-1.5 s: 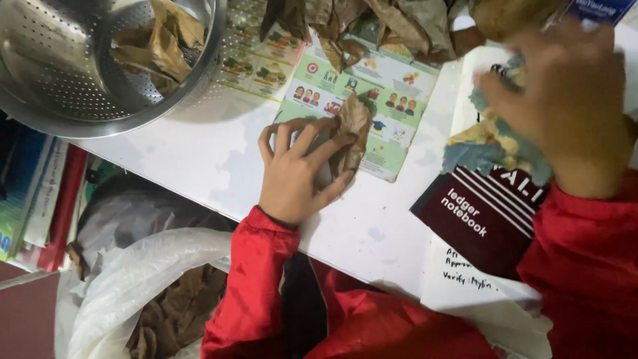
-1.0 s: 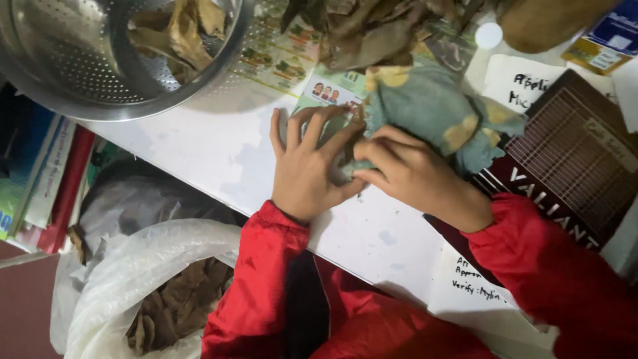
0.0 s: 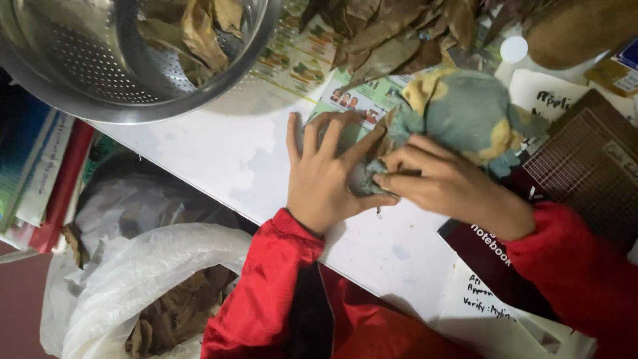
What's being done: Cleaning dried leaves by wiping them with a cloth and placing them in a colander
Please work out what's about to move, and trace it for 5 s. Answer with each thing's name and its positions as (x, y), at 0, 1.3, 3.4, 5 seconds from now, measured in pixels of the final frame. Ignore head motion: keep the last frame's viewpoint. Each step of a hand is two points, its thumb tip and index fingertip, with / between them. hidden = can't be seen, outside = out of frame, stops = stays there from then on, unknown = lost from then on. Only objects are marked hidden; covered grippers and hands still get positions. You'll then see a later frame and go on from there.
teal cloth with yellow print: (464, 118) (480, 92) (541, 143) hidden
dried brown leaf: (379, 145) (390, 139) (399, 153) (388, 143)
left hand: (402, 200)/(380, 124) (392, 194)/(394, 179) (385, 212)/(402, 185) (373, 198)/(390, 178)
right hand: (386, 176)/(393, 176) (376, 140)/(381, 146) (521, 156)/(541, 164) unknown

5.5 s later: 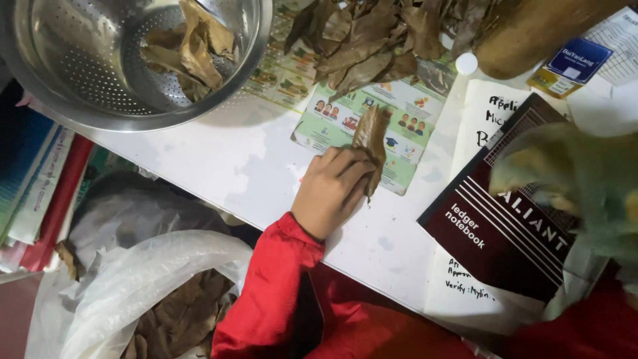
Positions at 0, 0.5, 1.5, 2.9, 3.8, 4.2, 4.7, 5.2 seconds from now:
teal cloth with yellow print: hidden (484, 156) (476, 136) (475, 147) (479, 128) (490, 116) (502, 109) (494, 116)
dried brown leaf: (371, 145) (372, 143) (377, 143) (381, 150) (378, 157) (380, 164) (386, 138) (380, 140)
left hand: (368, 179)/(373, 170) (371, 186)/(363, 134) (384, 203)/(368, 126) (381, 159)/(370, 124) (390, 216)/(376, 131) (383, 212)/(381, 146) (368, 174)/(375, 162) (377, 170)/(375, 167)

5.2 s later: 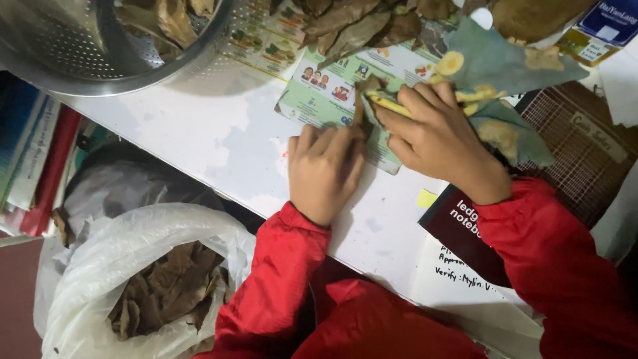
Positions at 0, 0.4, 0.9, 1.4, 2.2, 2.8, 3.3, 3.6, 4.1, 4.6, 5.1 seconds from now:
teal cloth with yellow print: (498, 85) (499, 83) (496, 84) (493, 83) (491, 82) (484, 85) (495, 75) (490, 73) (490, 78) (495, 67) (490, 75)
dried brown leaf: (363, 112) (364, 107) (350, 114) (370, 106) (369, 109) (374, 102) (371, 119) (369, 120) (368, 117) (363, 118) (370, 105)
left hand: (359, 145)/(356, 142) (343, 128)/(344, 123) (344, 128)/(353, 112) (354, 144)/(356, 111) (360, 146)/(357, 101) (364, 145)/(360, 96) (367, 155)/(360, 110) (361, 148)/(361, 144) (349, 138)/(350, 128) (351, 137)/(345, 125) (353, 135)/(344, 124)
right hand: (398, 123)/(377, 109) (394, 126)/(372, 112) (399, 122)/(379, 116) (387, 133)/(363, 124) (390, 128)/(363, 118) (381, 135)/(359, 119) (391, 126)/(368, 113) (395, 121)/(368, 105) (394, 131)/(366, 115) (399, 121)/(380, 104) (389, 134)/(366, 123)

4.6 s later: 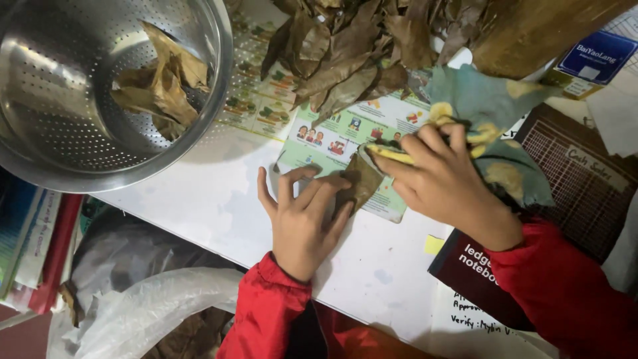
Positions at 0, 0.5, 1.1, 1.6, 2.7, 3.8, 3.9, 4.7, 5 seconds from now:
teal cloth with yellow print: (483, 120) (479, 128) (486, 122) (480, 124) (477, 129) (480, 126) (481, 125) (471, 128) (486, 125)
dried brown leaf: (360, 179) (365, 166) (359, 175) (360, 176) (362, 165) (358, 178) (360, 177) (352, 185) (366, 177)
left hand: (350, 198)/(343, 187) (352, 196)/(342, 187) (354, 200)/(342, 188) (354, 201)/(339, 189) (357, 201)/(335, 197) (356, 202)/(335, 200) (354, 203)/(337, 204) (359, 202)/(334, 203) (359, 200)/(343, 206)
right hand: (395, 172)/(375, 158) (387, 186)/(363, 178) (397, 167)/(373, 150) (391, 175)/(366, 157) (371, 192)/(349, 178) (383, 172)/(369, 153) (384, 169)/(375, 151) (377, 196)/(355, 179) (399, 161)/(393, 145)

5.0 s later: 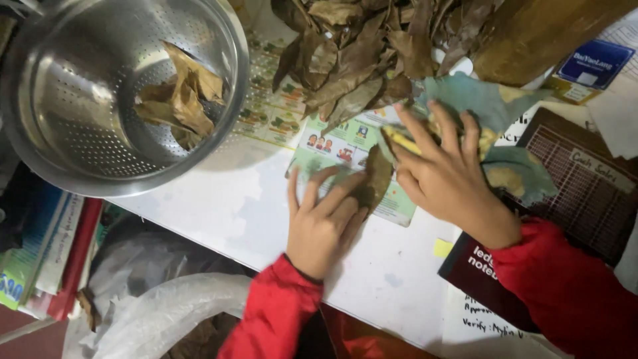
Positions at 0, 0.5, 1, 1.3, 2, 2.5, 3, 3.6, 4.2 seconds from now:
teal cloth with yellow print: (488, 128) (462, 139) (452, 139) (453, 147) (454, 158) (460, 154) (476, 150) (485, 161) (497, 162)
dried brown leaf: (374, 179) (368, 186) (373, 178) (374, 179) (370, 184) (376, 179) (375, 181) (378, 179) (178, 111)
left hand: (367, 202)/(352, 208) (372, 218)/(373, 177) (370, 232)/(368, 165) (369, 241)/(370, 165) (355, 238)/(368, 165) (357, 237)/(369, 165) (361, 238)/(369, 167) (363, 206)/(378, 183) (175, 97)/(155, 73)
right hand: (405, 164)/(398, 149) (412, 191)/(397, 173) (382, 203)/(363, 192) (392, 199)/(366, 188) (407, 224)/(384, 217) (407, 214)/(389, 198) (412, 171)/(401, 157) (412, 177)/(398, 159) (427, 162)/(419, 144)

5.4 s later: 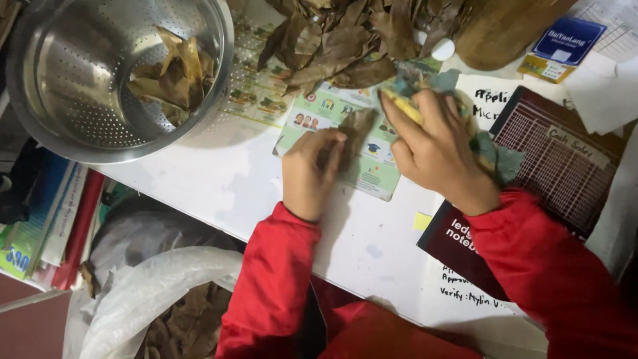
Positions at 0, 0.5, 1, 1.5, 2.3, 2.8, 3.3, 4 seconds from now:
teal cloth with yellow print: (464, 122) (450, 122) (427, 123) (436, 125) (436, 125) (438, 121) (433, 121) (416, 119)
dried brown leaf: (352, 133) (346, 152) (351, 148) (347, 162) (345, 144) (346, 154) (337, 152) (330, 155)
left hand: (343, 140)/(342, 136) (345, 174)/(340, 157) (327, 170)/(333, 164) (344, 174)/(342, 169) (349, 183)/(347, 151) (353, 183)/(353, 136) (358, 177)/(345, 138) (354, 188)/(338, 119)
right hand: (404, 129)/(381, 98) (382, 146)/(361, 134) (381, 133)/(400, 108) (353, 162)/(358, 164) (358, 155)/(359, 142) (376, 123)/(387, 107) (356, 158)/(348, 149) (347, 165)/(329, 159)

